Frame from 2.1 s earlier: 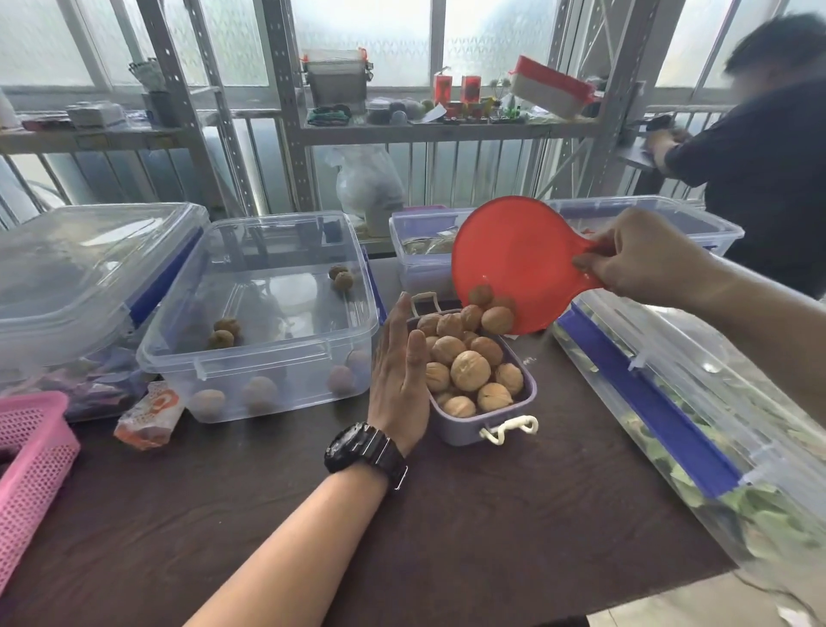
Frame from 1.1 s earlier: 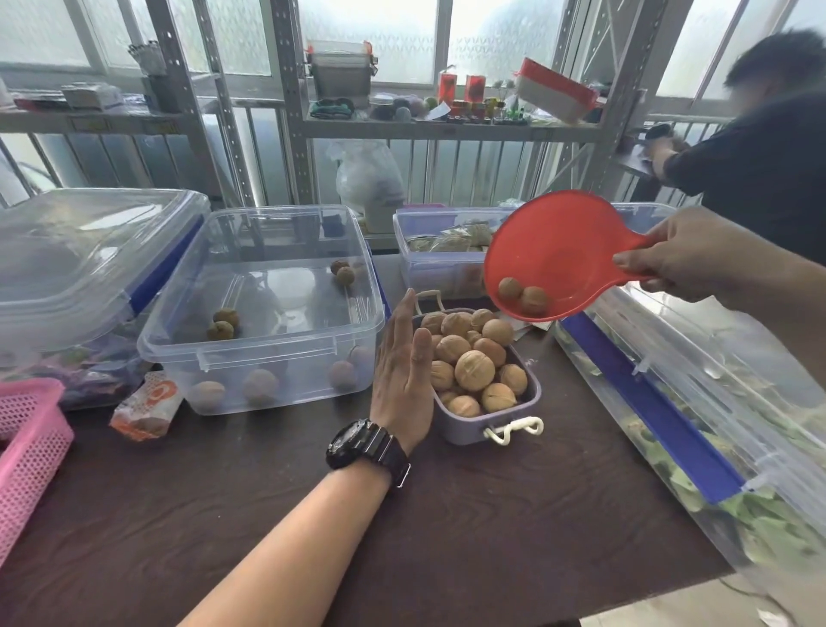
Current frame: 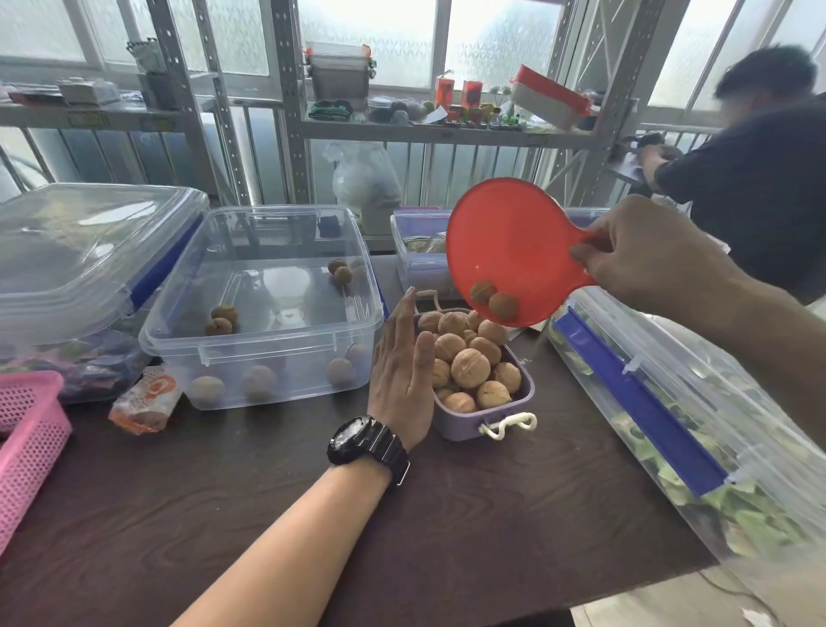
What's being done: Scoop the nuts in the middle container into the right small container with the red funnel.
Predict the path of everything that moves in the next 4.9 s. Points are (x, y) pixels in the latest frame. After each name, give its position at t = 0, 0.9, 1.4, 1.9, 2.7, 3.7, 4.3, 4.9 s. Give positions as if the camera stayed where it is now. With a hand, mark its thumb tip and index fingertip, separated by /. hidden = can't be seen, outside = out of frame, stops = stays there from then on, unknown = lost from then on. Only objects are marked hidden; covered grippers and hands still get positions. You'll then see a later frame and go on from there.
red plastic scoop funnel: (514, 252) (513, 252) (523, 236) (399, 193) (228, 281) (260, 257) (500, 244) (263, 303)
small bunch of walnuts: (493, 300) (469, 322) (469, 322) (469, 322) hidden hidden hidden hidden
bunch of walnuts: (222, 321) (222, 321) (222, 321) (222, 321) hidden (237, 270) (474, 262) (272, 376)
left hand: (427, 331)/(416, 288) (421, 331)/(414, 288) (412, 328)/(410, 292) (230, 347)/(301, 374) (170, 338)/(226, 370) (170, 337)/(221, 368) (216, 344)/(281, 382) (139, 341)/(209, 374)
right hand: (572, 245)/(579, 264) (571, 240)/(577, 257) (587, 224)/(593, 233) (466, 191)/(480, 221) (292, 278)/(285, 272) (329, 266)/(312, 283) (562, 255)/(549, 270) (316, 275)/(329, 281)

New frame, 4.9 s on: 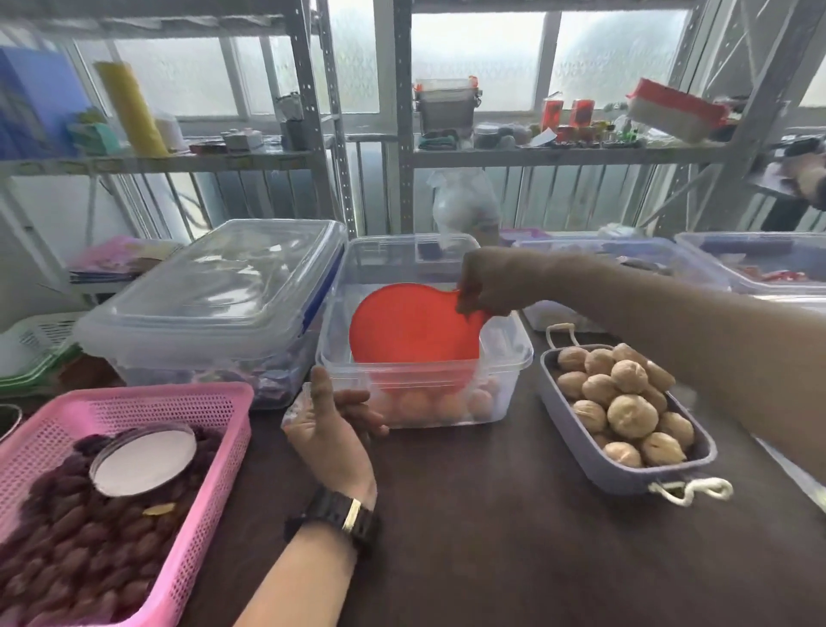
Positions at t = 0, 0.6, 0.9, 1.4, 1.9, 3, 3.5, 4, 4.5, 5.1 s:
red plastic scoop funnel: (413, 334) (404, 331) (496, 286) (711, 288) (722, 296) (789, 325) (781, 328) (751, 322) (709, 316) (671, 298)
small purple container with white handles: (623, 424) (623, 424) (623, 424) (609, 422) (651, 439) (617, 429) (622, 439) (618, 432) (625, 431) (625, 431)
bunch of walnuts: (416, 403) (370, 353) (452, 303) (663, 303) (678, 310) (752, 346) (741, 346) (710, 341) (679, 337) (642, 324)
left hand: (319, 365)/(366, 397) (318, 370)/(370, 399) (388, 398)/(434, 434) (567, 419)/(576, 402) (687, 473)/(644, 454) (727, 519)/(727, 495) (613, 491)/(597, 467) (703, 527)/(624, 494) (613, 302)/(611, 285) (574, 309)/(592, 291)
right hand: (461, 308)/(479, 315) (447, 324)/(458, 344) (549, 283)/(555, 312) (786, 297)/(787, 337) (800, 313)/(795, 352) outside outside outside (775, 333)/(781, 365) (731, 318)/(742, 349)

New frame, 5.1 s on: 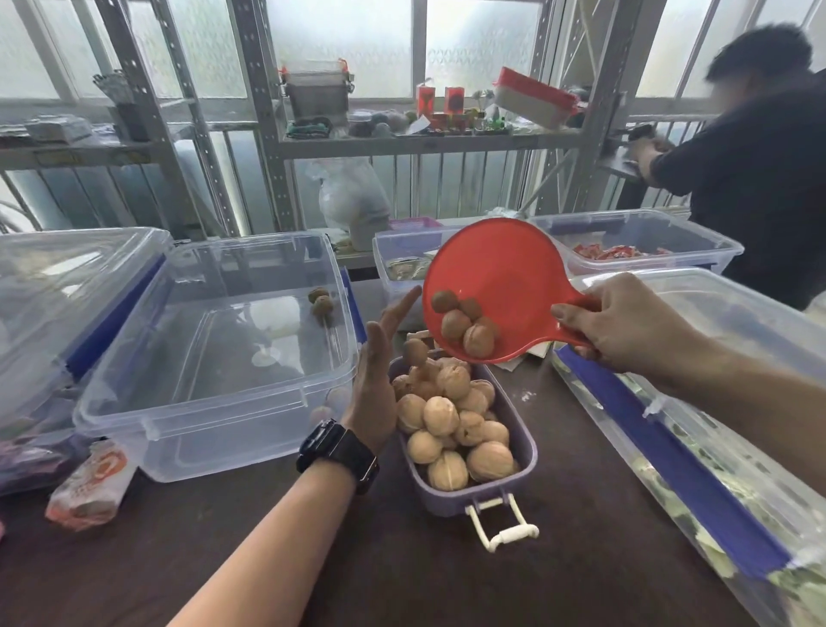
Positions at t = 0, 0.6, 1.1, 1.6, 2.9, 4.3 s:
red plastic scoop funnel: (497, 290) (525, 277) (523, 281) (515, 289) (513, 294) (568, 332)
bunch of walnuts: (463, 323) (488, 312) (488, 316) (490, 326) (489, 335) (537, 387)
left hand: (382, 318)/(422, 289) (383, 322)/(432, 307) (385, 289)/(432, 303) (394, 294)/(434, 290) (417, 288)/(467, 279) (413, 281)/(465, 266)
right hand: (549, 305)/(560, 335) (575, 290)/(580, 319) (576, 292)/(578, 316) (576, 295)/(613, 332) (570, 297)/(598, 337) (633, 341)/(665, 384)

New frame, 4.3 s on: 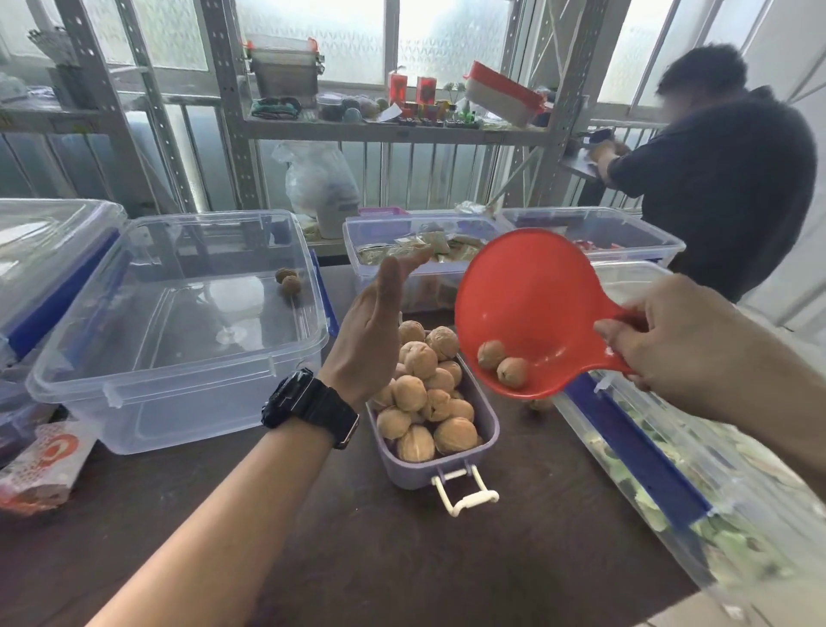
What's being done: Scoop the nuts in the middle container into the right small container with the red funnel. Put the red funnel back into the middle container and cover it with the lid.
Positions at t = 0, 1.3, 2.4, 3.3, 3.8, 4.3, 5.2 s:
red plastic scoop funnel: (532, 313) (580, 244) (607, 201) (505, 200) (199, 270) (176, 306) (232, 293)
clear plastic lid: (28, 259) (28, 259) (28, 259) (28, 259) (28, 259) outside outside
left hand: (388, 259)/(437, 249) (559, 414)/(541, 421) (489, 329)/(472, 325) (465, 382)/(458, 328) (20, 263)/(15, 285) outside outside
right hand: (589, 321)/(615, 359) (672, 268)/(692, 296) (703, 234)/(720, 273) (577, 236)/(586, 287) (235, 295)/(216, 308) (156, 278)/(184, 270) outside/(53, 234)

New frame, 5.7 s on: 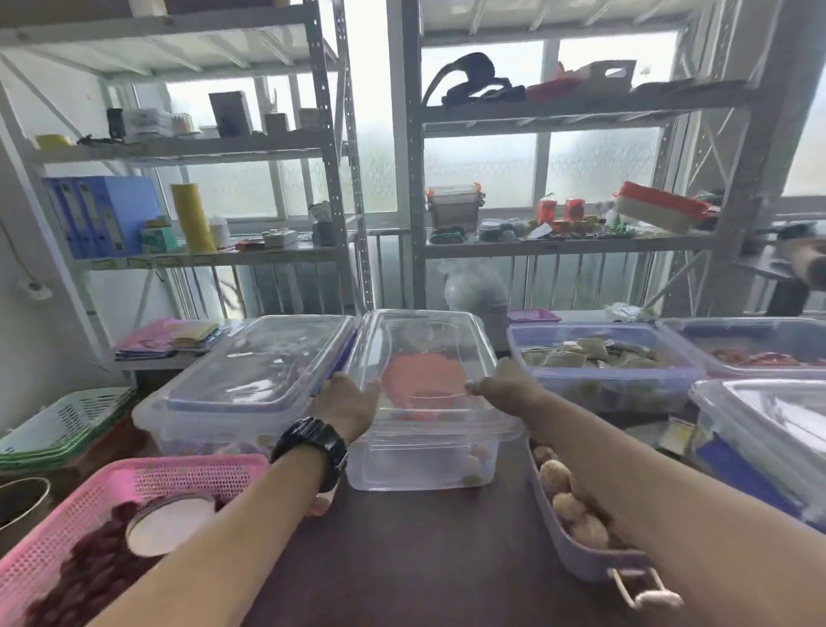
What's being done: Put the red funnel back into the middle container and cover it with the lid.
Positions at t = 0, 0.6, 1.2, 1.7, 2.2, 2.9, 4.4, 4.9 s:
clear plastic lid: (423, 368) (424, 371) (421, 369) (429, 371) (436, 370) stops
left hand: (376, 381)/(342, 386) (376, 385)/(340, 391) (381, 382)/(346, 398) (382, 372)/(356, 388) (385, 374)/(355, 385) (379, 359)/(357, 377) unknown
right hand: (463, 385)/(486, 384) (474, 381)/(494, 380) (479, 373)/(491, 373) (481, 373)/(503, 377) (491, 380)/(507, 377) (487, 373)/(507, 378) (503, 364)/(509, 382) (501, 369)/(509, 372)

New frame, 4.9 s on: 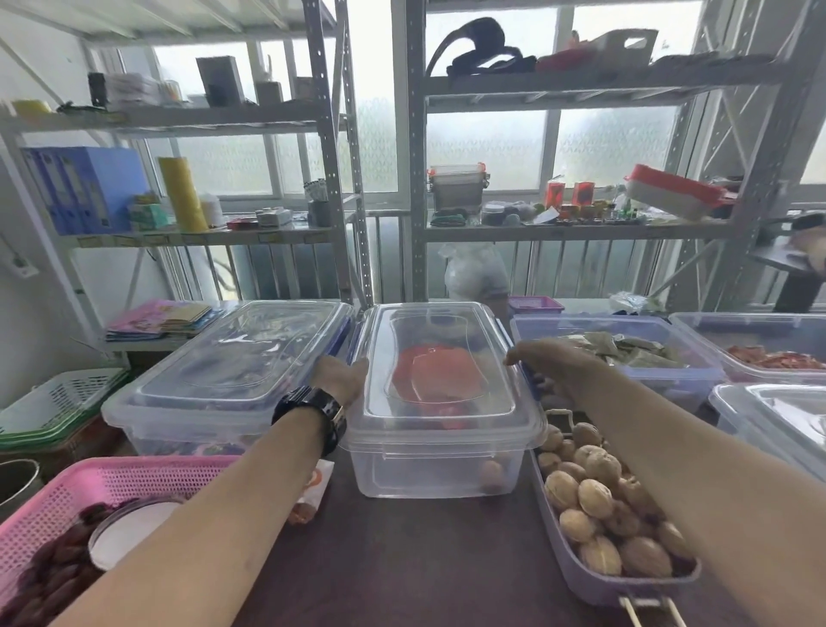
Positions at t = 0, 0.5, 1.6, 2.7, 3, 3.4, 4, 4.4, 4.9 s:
left hand: (368, 361)/(352, 377) (365, 353)/(354, 378) (356, 358)/(347, 376) (366, 344)/(334, 350) (390, 353)/(345, 357) (381, 349)/(353, 365) (379, 348)/(344, 357) (373, 347)/(345, 350) (376, 348)/(348, 360)
right hand: (504, 367)/(512, 370) (480, 360)/(501, 365) (474, 368)/(497, 383) (481, 367)/(493, 368) (477, 362)/(488, 368) (476, 369)/(499, 366) (475, 365)/(491, 373) (486, 366)/(490, 364) (479, 368)/(498, 365)

